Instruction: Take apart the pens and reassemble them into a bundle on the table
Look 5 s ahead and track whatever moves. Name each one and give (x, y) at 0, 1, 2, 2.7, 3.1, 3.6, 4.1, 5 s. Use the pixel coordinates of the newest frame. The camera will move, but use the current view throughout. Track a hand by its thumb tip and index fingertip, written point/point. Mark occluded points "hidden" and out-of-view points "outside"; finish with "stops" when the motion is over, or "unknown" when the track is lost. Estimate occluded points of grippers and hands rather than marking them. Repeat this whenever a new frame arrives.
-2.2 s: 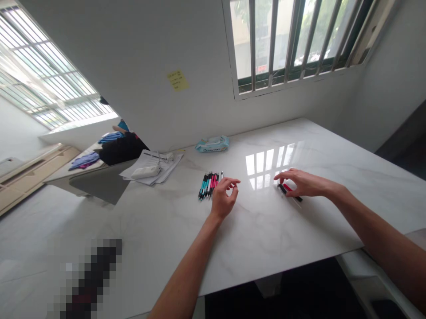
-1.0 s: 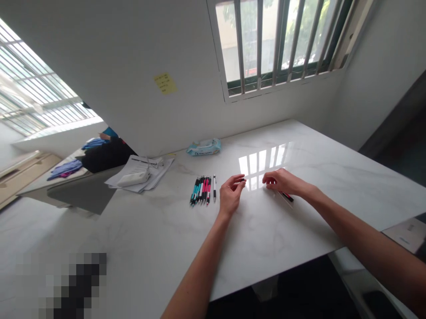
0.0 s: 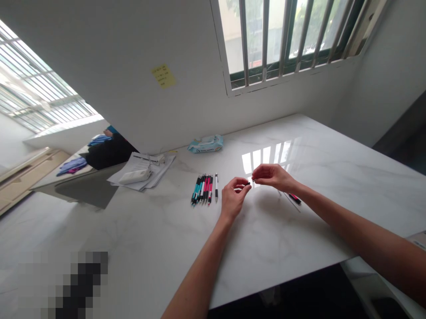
black pen grip section: (242, 186) (246, 187) (246, 188) (247, 180) (247, 177) (245, 182) (247, 183) (256, 196)
red pen barrel: (294, 198) (294, 198) (294, 198) (294, 198) (294, 198) (294, 198) (290, 187) (252, 193)
silver pen tip: (252, 180) (252, 184) (253, 186) (255, 178) (255, 178) (251, 182) (253, 182) (259, 204)
left hand: (252, 184)/(249, 184) (254, 186)/(252, 186) (255, 186)/(253, 186) (240, 177)/(242, 190) (244, 178)/(246, 185) (247, 181)/(242, 183) (249, 183)/(246, 180) (259, 188)/(256, 186)
right hand: (256, 182)/(254, 177) (253, 183)/(251, 182) (253, 185)/(259, 192) (255, 179)/(257, 185) (255, 178)/(258, 188) (276, 178)/(276, 179) (288, 186)/(285, 183) (261, 192)/(261, 188)

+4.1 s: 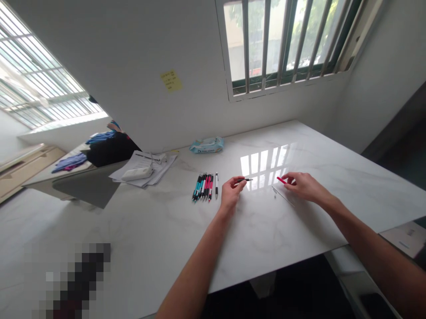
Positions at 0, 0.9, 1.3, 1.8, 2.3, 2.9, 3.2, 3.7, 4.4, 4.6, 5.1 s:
black pen grip section: (246, 180) (254, 191) (250, 183) (253, 184) (254, 185) (253, 184) (251, 192) (253, 195) (253, 196) (252, 194) (248, 194)
red pen barrel: (284, 182) (251, 183) (249, 189) (253, 184) (255, 186) (255, 185) (252, 186) (257, 188) (258, 189) (256, 188) (249, 187)
thin ink refill: (282, 195) (282, 195) (282, 195) (282, 195) (282, 192) (282, 190) (283, 190) (279, 174) (267, 173) (264, 175) (255, 173)
silver pen tip: (252, 180) (256, 199) (253, 199) hidden hidden hidden (249, 200) (250, 202) (251, 202) (250, 200) (246, 201)
small pen spring: (275, 196) (275, 196) (275, 196) (275, 196) (275, 196) (275, 196) (275, 196) (275, 196) (275, 196) (268, 192) (256, 185)
left hand: (248, 180)/(245, 178) (256, 184)/(254, 183) (254, 182)/(251, 180) (258, 186)/(257, 184) (260, 188)/(260, 186) (260, 187)/(258, 186) (258, 186)/(257, 184) (261, 188)/(259, 187) (262, 188)/(261, 187) (261, 186)/(259, 185) (255, 183)/(252, 182)
right hand: (283, 184)/(281, 182) (258, 189)/(258, 185) (277, 195)/(278, 194) (269, 182)/(266, 182) (264, 182)/(262, 181) (268, 183)/(264, 182) (289, 190)/(290, 193) (277, 174)/(274, 172) (266, 174)/(266, 172) (262, 184)/(260, 183) (273, 180)/(266, 180)

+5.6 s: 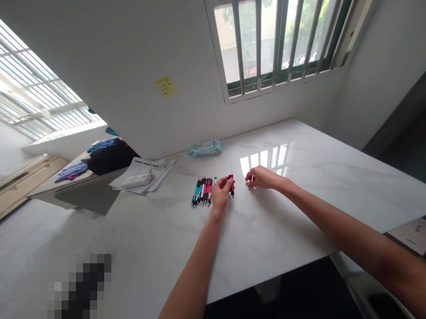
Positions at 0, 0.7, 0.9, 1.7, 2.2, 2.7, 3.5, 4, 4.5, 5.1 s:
black pen grip section: (232, 191) (240, 195) (239, 195) (241, 194) (257, 158) (257, 166) (256, 166) (246, 177) (247, 179) (248, 181)
red pen barrel: (232, 184) (243, 186) (243, 185) (241, 187) (240, 182) (241, 183) (241, 185) (240, 186) stops
thin ink refill: (232, 167) (251, 174) (250, 174) (248, 176) (245, 173) (248, 175) (249, 176) hidden hidden hidden
small pen spring: (247, 183) (255, 165) (253, 165) hidden hidden hidden hidden hidden hidden hidden
left hand: (234, 179)/(232, 177) (247, 186)/(246, 185) (247, 185)/(246, 185) (248, 185)/(247, 184) (244, 183)/(241, 181) (244, 184)/(243, 183) stops
right hand: (250, 184)/(248, 183) (255, 162)/(257, 160) (254, 164)/(255, 160) (246, 183)/(245, 179) (259, 156)/(258, 156) (253, 164)/(258, 167) (252, 165)/(257, 167) (249, 177)/(246, 179) (249, 178)/(249, 178) (251, 179)/(252, 179)

